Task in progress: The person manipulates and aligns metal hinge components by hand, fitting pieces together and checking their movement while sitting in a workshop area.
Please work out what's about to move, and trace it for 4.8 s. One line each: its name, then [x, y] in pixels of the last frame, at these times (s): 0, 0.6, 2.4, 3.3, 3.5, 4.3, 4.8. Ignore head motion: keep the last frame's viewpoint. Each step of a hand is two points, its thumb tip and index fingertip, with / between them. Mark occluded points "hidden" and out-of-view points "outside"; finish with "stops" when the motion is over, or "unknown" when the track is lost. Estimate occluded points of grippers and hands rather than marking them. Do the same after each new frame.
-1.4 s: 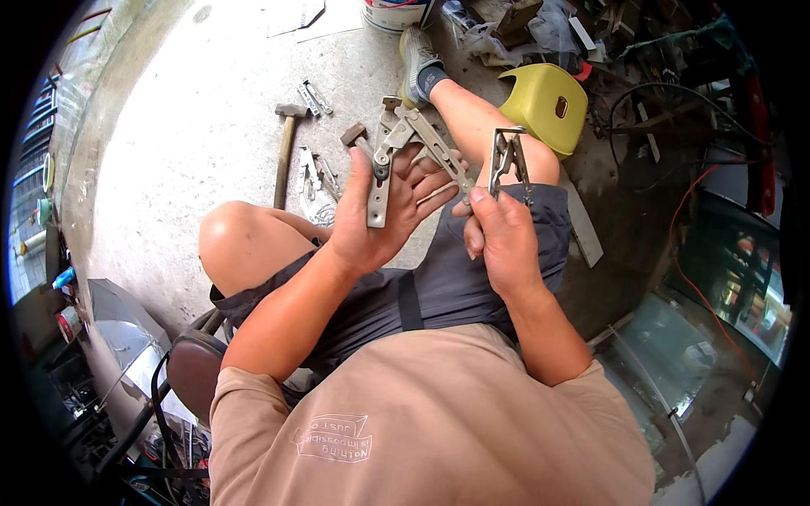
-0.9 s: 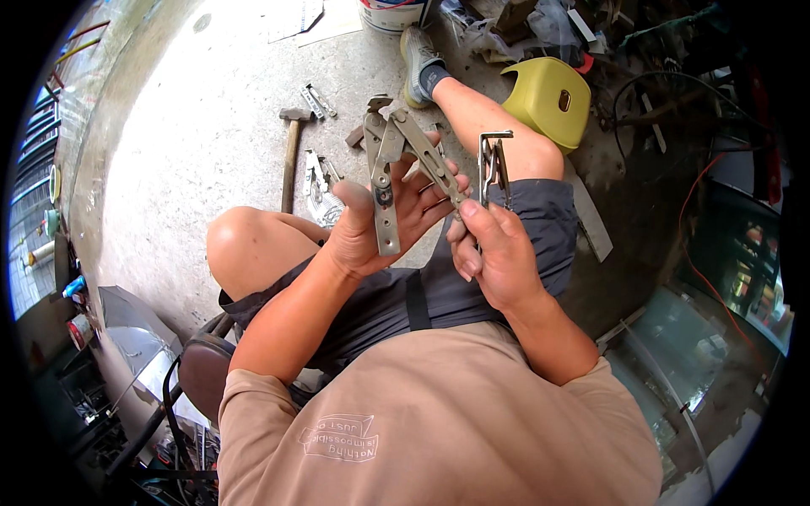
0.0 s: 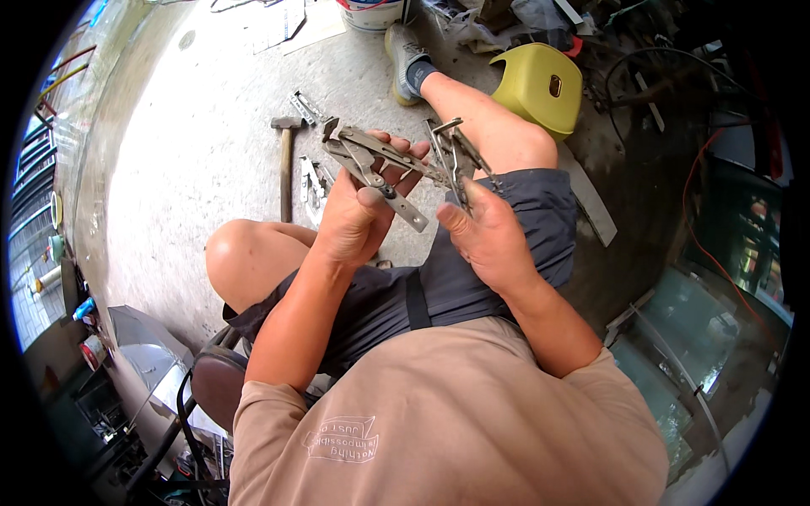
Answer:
metal folding hinge with brown end block: [370, 162] [377, 156] [384, 163] [392, 174] [395, 175] [396, 171] [380, 167]
metal folding hinge with corner bracket: [454, 154] [464, 153] [468, 153] [475, 152] [480, 150] [541, 133] [535, 132]
left hand: [364, 197]/[388, 135] [406, 204]/[390, 128] [425, 190]/[402, 142] [419, 192]/[416, 179] [424, 197]/[423, 182] [407, 207]/[408, 194] [397, 193]/[397, 185]
right hand: [437, 205]/[433, 194] [415, 239]/[439, 176] [429, 202]/[437, 196] [435, 215]/[451, 199] [444, 212]/[455, 196] [509, 183]/[528, 164] [500, 179]/[525, 167]

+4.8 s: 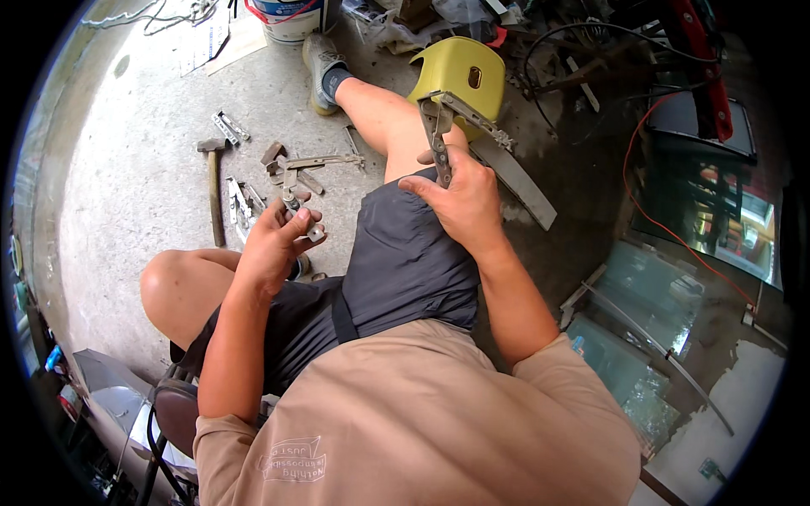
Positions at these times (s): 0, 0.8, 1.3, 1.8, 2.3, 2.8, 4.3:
metal folding hinge with brown end block: [290, 183] [290, 181] [290, 181] [291, 182] [292, 182] [292, 182] [279, 167]
metal folding hinge with corner bracket: [439, 126] [422, 129] [424, 130] [424, 129] [424, 126] [432, 114] [440, 111]
right hand: [406, 180]/[433, 164] [396, 184]/[430, 173] [395, 184]/[429, 175] [399, 180]/[431, 173] [400, 175]/[428, 168] [427, 166]/[412, 170] [507, 164]/[425, 175]

